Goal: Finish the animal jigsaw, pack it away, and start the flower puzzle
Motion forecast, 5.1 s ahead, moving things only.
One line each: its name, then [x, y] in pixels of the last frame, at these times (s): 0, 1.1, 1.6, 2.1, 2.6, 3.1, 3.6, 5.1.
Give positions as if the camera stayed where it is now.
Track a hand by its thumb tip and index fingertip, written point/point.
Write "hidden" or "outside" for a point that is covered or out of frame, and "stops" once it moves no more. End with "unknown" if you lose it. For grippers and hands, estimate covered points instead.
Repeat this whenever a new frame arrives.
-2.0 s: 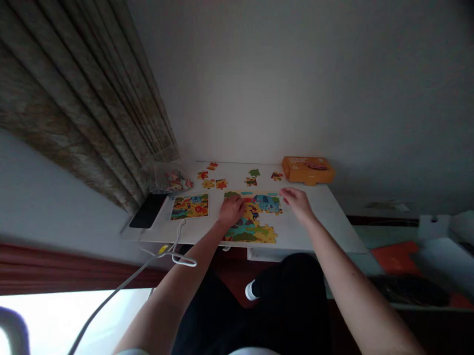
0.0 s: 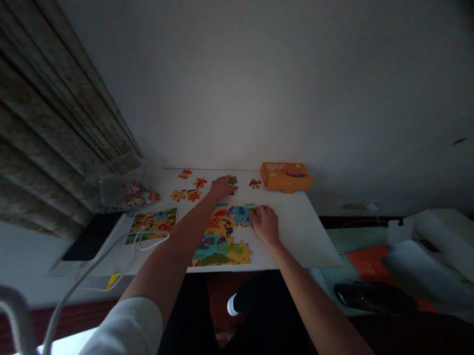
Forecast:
green tree jigsaw piece: [233, 180] [233, 180] [233, 180] [233, 179] [256, 205] [264, 211] [260, 207] [261, 209]
left hand: [235, 187]/[232, 177] [232, 189]/[222, 182] [232, 184]/[231, 174] [234, 186]/[230, 176] [254, 201]/[254, 196] [242, 226]/[242, 214] [237, 230]/[240, 218] [226, 195]/[225, 185]
right hand: [253, 211]/[254, 210] [254, 211]/[255, 210] [255, 211]/[255, 210] [258, 210]/[257, 209] [261, 208]/[264, 200] [268, 207]/[269, 205] [262, 202]/[262, 199] [264, 203]/[261, 200]

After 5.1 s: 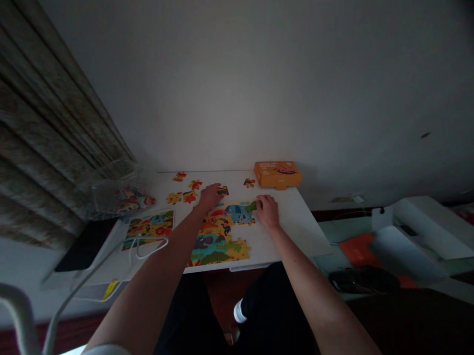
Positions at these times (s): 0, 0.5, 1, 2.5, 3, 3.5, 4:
brown and yellow jigsaw piece: [223, 190] [238, 194] [256, 205] [259, 216] stops
left hand: [221, 196]/[220, 185] [237, 200]/[234, 192] [254, 211]/[255, 205] [246, 229]/[248, 218] [246, 229]/[248, 218] [245, 228]/[247, 219] [209, 208]/[212, 201]
right hand: [258, 201]/[255, 198] [258, 198]/[258, 198] [258, 201]/[256, 198] [265, 213]/[262, 208] [257, 219]/[254, 212] [255, 220]/[251, 215] [255, 220]/[252, 216]

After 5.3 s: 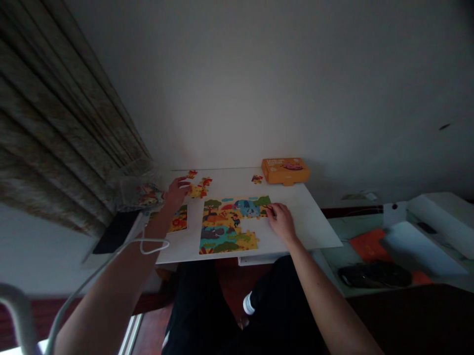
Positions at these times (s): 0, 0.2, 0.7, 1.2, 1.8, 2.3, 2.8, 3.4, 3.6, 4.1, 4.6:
yellow jigsaw piece: [186, 189] [221, 200] [255, 216] [250, 221] [248, 222] stops
left hand: [195, 189]/[192, 180] [222, 200]/[219, 189] [252, 215]/[255, 201] [238, 232]/[239, 219] [238, 239]/[237, 225] [237, 239]/[236, 225] [236, 238]/[241, 228] [223, 220]/[228, 212] [204, 200]/[205, 189] [210, 186]/[202, 180] [210, 184]/[203, 178]
right hand: [267, 209]/[266, 207] [266, 211]/[264, 208] [258, 219]/[256, 208] [253, 222]/[250, 214] [250, 222]/[247, 215] [250, 225]/[246, 222] [250, 227]/[242, 224] [247, 230]/[244, 227] [251, 225]/[249, 224] [254, 221]/[253, 224] [254, 220]/[253, 224]

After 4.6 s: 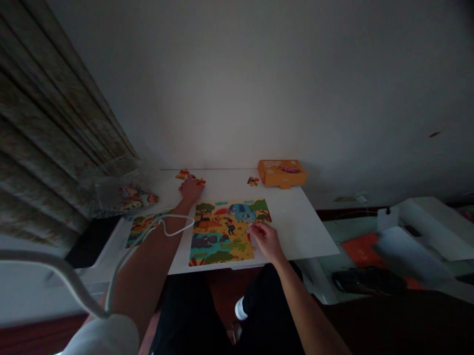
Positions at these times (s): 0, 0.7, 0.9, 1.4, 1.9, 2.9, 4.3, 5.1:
lion mane jigsaw piece: [200, 182] [237, 219] [248, 233] [257, 233] [254, 235] stops
left hand: [203, 186]/[196, 179] [229, 213]/[227, 201] [238, 226]/[239, 214] [239, 232]/[243, 222] [242, 243]/[241, 229] [249, 243]/[252, 230] [279, 230]/[294, 234] [299, 275]/[325, 297]
right hand: [251, 227]/[249, 230] [256, 225]/[255, 219] [253, 228]/[252, 220] [260, 225]/[260, 220] [260, 226]/[259, 220] [258, 227]/[257, 223] [253, 172]/[251, 178] [244, 164]/[240, 168]

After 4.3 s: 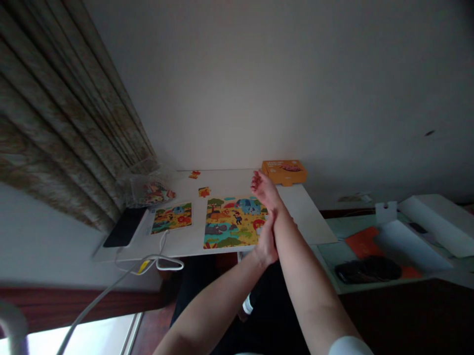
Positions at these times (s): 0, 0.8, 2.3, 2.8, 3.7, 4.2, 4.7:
red and yellow jigsaw piece: [195, 175] [195, 175] [201, 174] [223, 182] [265, 213] [265, 218] [258, 229]
left hand: [279, 214]/[293, 220] [296, 251]/[319, 269] [201, 180]/[193, 174] [221, 191]/[214, 183] [256, 223]/[253, 211] [249, 226]/[249, 212] [247, 224]/[247, 211]
right hand: [257, 169]/[255, 174] [249, 162]/[246, 165] [266, 201]/[270, 198] [266, 200]/[271, 197] [265, 213]/[266, 207] [266, 214]/[264, 210] [261, 222]/[259, 222]

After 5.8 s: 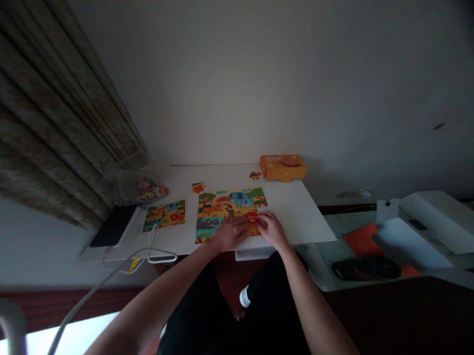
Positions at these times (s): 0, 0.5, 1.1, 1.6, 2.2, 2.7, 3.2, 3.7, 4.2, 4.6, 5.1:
orange lion body jigsaw piece: [198, 187] [198, 187] [196, 184] [259, 212] [270, 219] [267, 224] stops
right hand: [257, 222]/[254, 220] [259, 220]/[257, 221] [259, 219]/[258, 220] [263, 217]/[262, 216] [272, 218]/[271, 214] [269, 222]/[266, 218] [271, 220]/[267, 219] [264, 221]/[265, 221] [265, 201]/[265, 201] [252, 182]/[251, 173] [249, 181]/[252, 177]

